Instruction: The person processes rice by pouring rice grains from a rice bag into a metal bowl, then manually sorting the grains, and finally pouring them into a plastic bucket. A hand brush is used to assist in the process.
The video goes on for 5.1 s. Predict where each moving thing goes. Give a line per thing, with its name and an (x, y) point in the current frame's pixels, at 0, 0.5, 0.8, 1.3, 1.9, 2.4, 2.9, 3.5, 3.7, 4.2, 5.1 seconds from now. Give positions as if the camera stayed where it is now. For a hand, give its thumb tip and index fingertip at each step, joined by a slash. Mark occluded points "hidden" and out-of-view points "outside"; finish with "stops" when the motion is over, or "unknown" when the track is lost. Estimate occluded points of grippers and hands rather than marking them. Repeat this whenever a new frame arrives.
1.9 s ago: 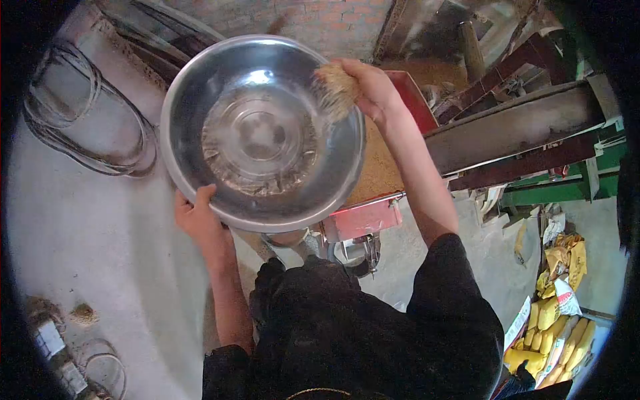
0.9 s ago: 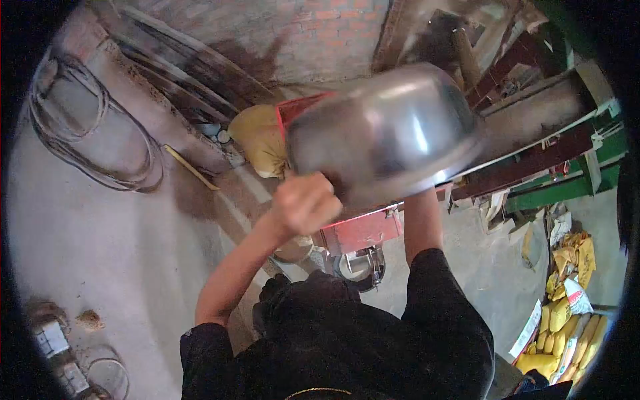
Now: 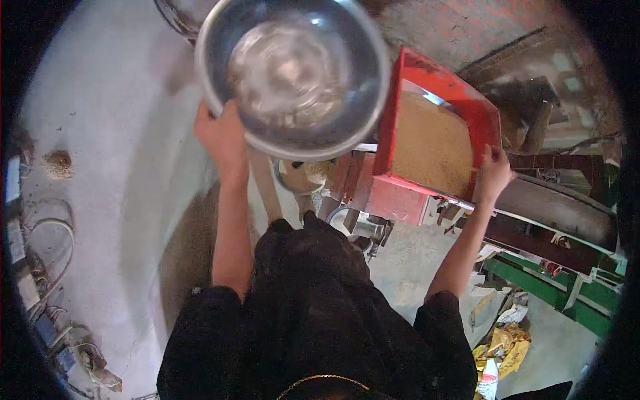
stainless steel bowl: (292, 72) (240, 207) (255, 218) (248, 205) (259, 198) (259, 204) (258, 202) (267, 182) (267, 182) (270, 189) (266, 185)
small black device with label: (297, 164) (297, 164) (298, 163) (296, 167) (408, 213) (387, 201) stops
left hand: (232, 102)/(229, 95) (233, 221)/(231, 223) (240, 237)/(238, 236) (232, 224)/(230, 226) (241, 218)/(238, 214) (246, 223)/(242, 222) (247, 219)/(243, 220) (262, 194)/(261, 194) (260, 193)/(259, 191) (261, 199)/(260, 197) (257, 195)/(255, 193)
right hand: (483, 148)/(486, 145) (304, 178)/(306, 175) (299, 169)/(299, 163) (303, 162)/(306, 163) (414, 214)/(415, 210) (361, 199)/(370, 194) (305, 164)/(319, 161) (305, 168)/(314, 163) (297, 170)/(305, 164) (298, 164)/(306, 164) (286, 157)/(297, 153)

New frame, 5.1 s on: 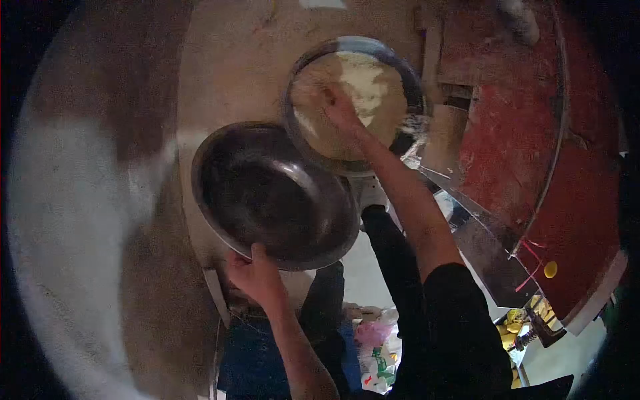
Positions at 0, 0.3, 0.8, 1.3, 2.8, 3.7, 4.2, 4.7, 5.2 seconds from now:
stainless steel bowl: (275, 196) (279, 193) (288, 255) (344, 344) (435, 237) (449, 224) stops
black plastic basin: (450, 212) (450, 212) (450, 212) (438, 249) (370, 291) (432, 388) outside hidden hidden
left hand: (256, 247)/(250, 236) (258, 241)/(248, 228) (277, 305)/(264, 295) (337, 359)/(334, 356) (360, 321)/(353, 316) outside outside outside outside
right hand: (317, 92)/(339, 79) (340, 114)/(359, 120) (363, 140)/(363, 132) (397, 278)/(408, 262) (454, 263)/(454, 255) (483, 383)/(473, 374) unknown

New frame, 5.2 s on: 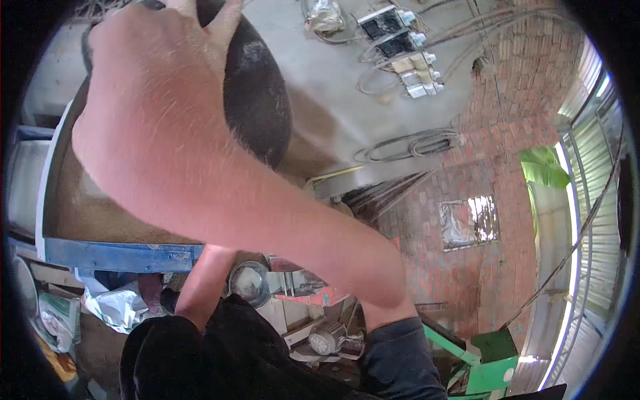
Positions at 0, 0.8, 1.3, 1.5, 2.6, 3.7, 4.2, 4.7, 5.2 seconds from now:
stainless steel bowl: (249, 283) (249, 283) (249, 283) (249, 283) (226, 253) (278, 246) (334, 187) (262, 106) (346, 146)
black plastic basin: (225, 85) (265, 250) (248, 280) (253, 283) (251, 290) hidden (253, 288) stops
left hand: (236, 161)/(247, 154) (261, 233)/(253, 231) (257, 282)/(254, 280) (260, 283)/(256, 282) (200, 248)/(196, 245) (246, 248)/(240, 241) (247, 188)/(247, 187) (217, 173)/(227, 163) (199, 159)/(193, 151)
right hand: (129, 73)/(126, 50) (282, 288)/(280, 282) (238, 308)/(236, 307) (242, 311)/(242, 310) (240, 304)/(241, 304) (305, 268)/(302, 267) (398, 194)/(396, 185) (238, 123)/(284, 75) (384, 170)/(384, 160)

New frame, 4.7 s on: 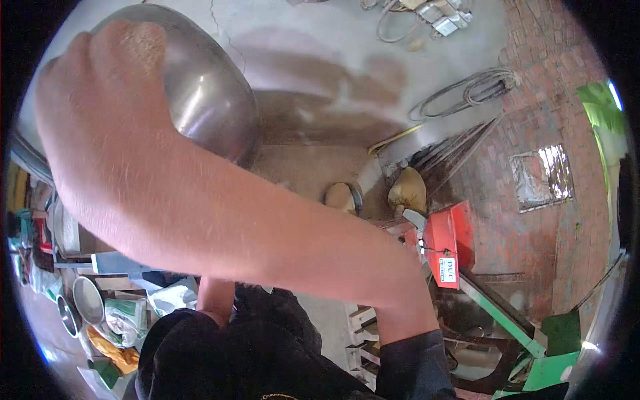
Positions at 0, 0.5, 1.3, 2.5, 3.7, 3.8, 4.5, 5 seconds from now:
stainless steel bowl: (185, 90) (287, 89) (369, 199) (418, 155) (425, 163) (424, 163) stops
left hand: (216, 163)/(228, 150) (172, 157)/(181, 150) (356, 184)/(355, 181) (419, 131)/(416, 129) (430, 143)/(427, 140) stops
right hand: (68, 148)/(74, 96) (383, 110)/(381, 98) (406, 275)/(405, 277) (441, 244)/(441, 251) (455, 250)/(453, 251) (446, 255)/(442, 255) (463, 226)/(458, 226) (452, 240)/(452, 238)

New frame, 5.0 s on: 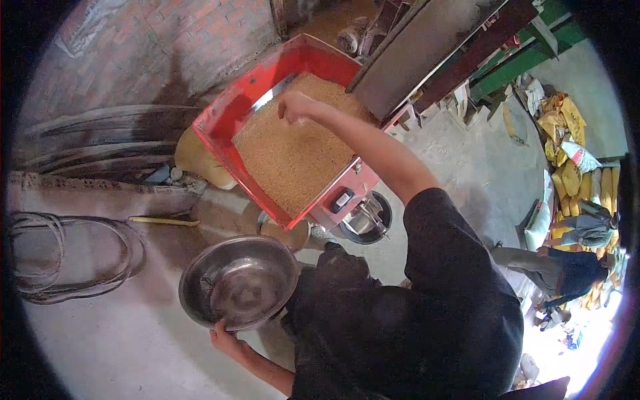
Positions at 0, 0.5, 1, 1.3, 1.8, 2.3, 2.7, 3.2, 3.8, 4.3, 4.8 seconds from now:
stainless steel bowl: (239, 283) (243, 280) (241, 273) (238, 275) (244, 281) (245, 284) (254, 290) (264, 302) (302, 325) (344, 322) (425, 303)
left hand: (222, 323)/(218, 319) (225, 319)/(222, 317) (220, 308)/(218, 307) (219, 315)/(214, 307) (227, 320)/(223, 319) (231, 324)/(224, 320) (240, 331)/(233, 328) (255, 344)/(250, 341) (299, 363)/(295, 361) (355, 355)/(350, 353) (431, 334)/(422, 344)
right hand: (290, 121)/(282, 118) (308, 136)/(309, 137) (279, 151)/(272, 149) (268, 121)/(262, 122) (296, 160)/(300, 159) (298, 122)/(291, 117) (292, 135)/(289, 131) (303, 145)/(298, 144) (312, 163)/(314, 157) (331, 175)/(335, 172) (461, 244)/(462, 231)

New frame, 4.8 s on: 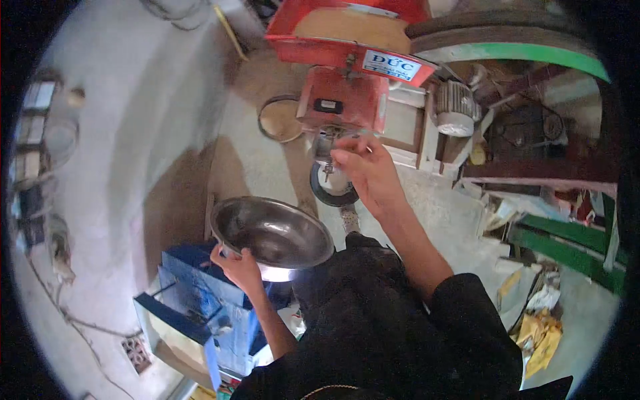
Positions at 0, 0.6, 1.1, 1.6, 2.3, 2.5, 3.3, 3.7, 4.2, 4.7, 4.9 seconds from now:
stainless steel bowl: (272, 235) (280, 244) (291, 230) (307, 202) (341, 182) (337, 183) (337, 181) (323, 182) hidden hidden hidden
black plastic basin: (335, 183) (335, 183) (335, 183) (335, 183) (327, 183) (317, 189) (284, 230) (281, 238) (236, 246) (202, 223) (196, 222)
left hand: (234, 252)/(218, 245) (252, 286)/(250, 280) (279, 243)/(278, 240) (307, 216)/(306, 215) (329, 199)/(327, 201) (322, 201)/(322, 201) (288, 256)/(284, 255) (282, 274)/(276, 271) (231, 306)/(224, 297) (179, 282)/(180, 280) (164, 266)/(171, 269)
right hand: (344, 156)/(362, 152) (325, 230)/(337, 213) (335, 248)/(334, 242) (350, 193)/(342, 204) (362, 206)/(361, 203) (358, 206)/(359, 201) (354, 201)/(354, 199) (343, 224)/(345, 221) (301, 181)/(305, 177) (233, 208)/(227, 185) (206, 201)/(196, 176)

